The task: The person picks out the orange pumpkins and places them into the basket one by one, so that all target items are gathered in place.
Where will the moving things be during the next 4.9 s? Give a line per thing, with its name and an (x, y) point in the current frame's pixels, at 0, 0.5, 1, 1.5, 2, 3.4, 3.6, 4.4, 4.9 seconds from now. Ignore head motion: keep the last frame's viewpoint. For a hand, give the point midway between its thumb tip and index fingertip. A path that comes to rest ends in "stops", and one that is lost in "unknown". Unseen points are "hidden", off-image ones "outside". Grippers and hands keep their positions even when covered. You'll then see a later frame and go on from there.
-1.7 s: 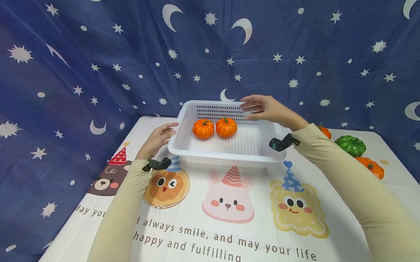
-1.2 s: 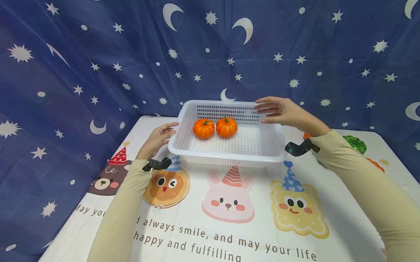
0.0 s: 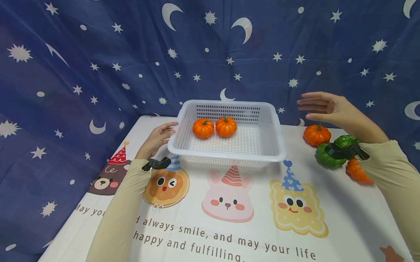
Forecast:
right hand: (302, 108) (320, 108) (339, 112) (354, 121) (364, 131) (371, 149) (370, 151) (370, 160) (369, 162)

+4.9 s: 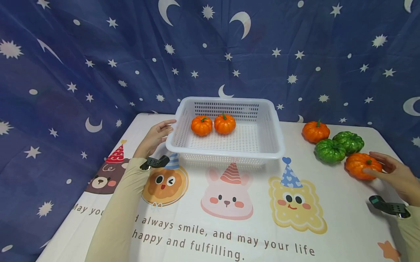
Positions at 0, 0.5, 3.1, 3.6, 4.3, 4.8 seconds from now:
wide orange pumpkin: (363, 167) (364, 166) (364, 167) (366, 164) (367, 153) (360, 141)
right hand: (367, 158) (367, 160) (368, 163) (373, 162) (374, 153) (364, 141)

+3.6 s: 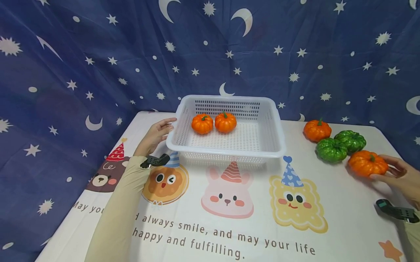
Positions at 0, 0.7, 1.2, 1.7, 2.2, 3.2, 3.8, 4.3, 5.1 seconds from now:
wide orange pumpkin: (367, 164) (369, 152) (362, 141) (351, 128) (335, 117) (293, 104) (269, 103) (250, 105) (222, 113)
right hand: (375, 162) (376, 152) (366, 140) (354, 128) (337, 116) (297, 103) (273, 102) (254, 104) (224, 112)

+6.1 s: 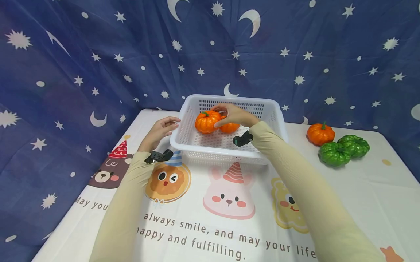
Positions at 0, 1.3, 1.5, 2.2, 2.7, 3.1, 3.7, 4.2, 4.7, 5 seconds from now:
wide orange pumpkin: (208, 122) (206, 133) (206, 136) (206, 139) stops
right hand: (212, 119) (209, 131) (209, 133) (208, 138) (208, 139) (209, 138) (209, 137) (210, 136) stops

